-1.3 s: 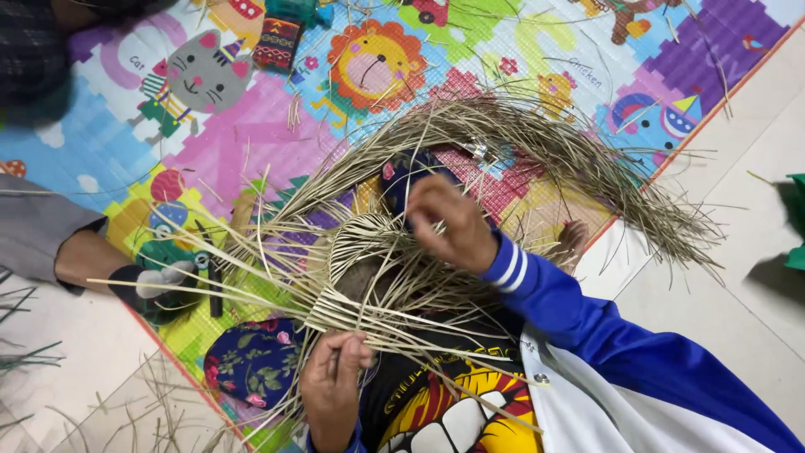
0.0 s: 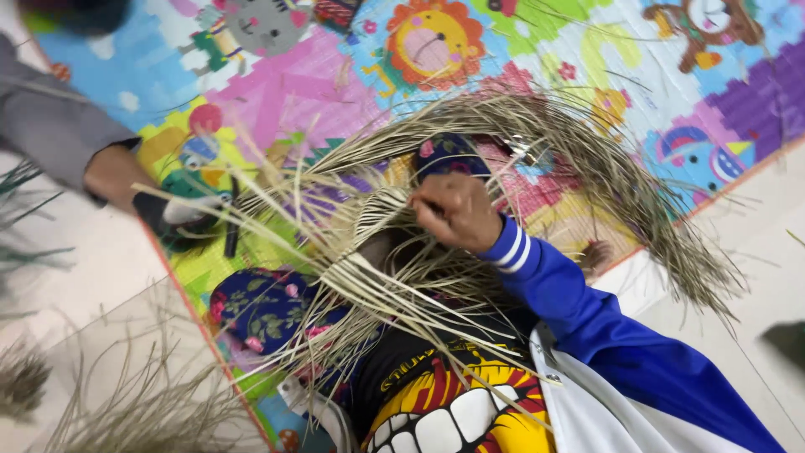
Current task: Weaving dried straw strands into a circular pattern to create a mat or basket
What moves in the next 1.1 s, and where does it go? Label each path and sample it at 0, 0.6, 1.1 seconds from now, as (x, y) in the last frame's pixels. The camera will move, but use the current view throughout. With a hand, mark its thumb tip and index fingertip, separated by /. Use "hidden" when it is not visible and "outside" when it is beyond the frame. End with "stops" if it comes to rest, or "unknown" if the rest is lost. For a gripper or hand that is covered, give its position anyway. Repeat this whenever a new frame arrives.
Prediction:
left hand: (122, 392)/(65, 400) (339, 264)/(347, 262) (354, 258)/(360, 246)
right hand: (414, 204)/(411, 203) (371, 228)/(370, 230) (349, 250)/(346, 246)

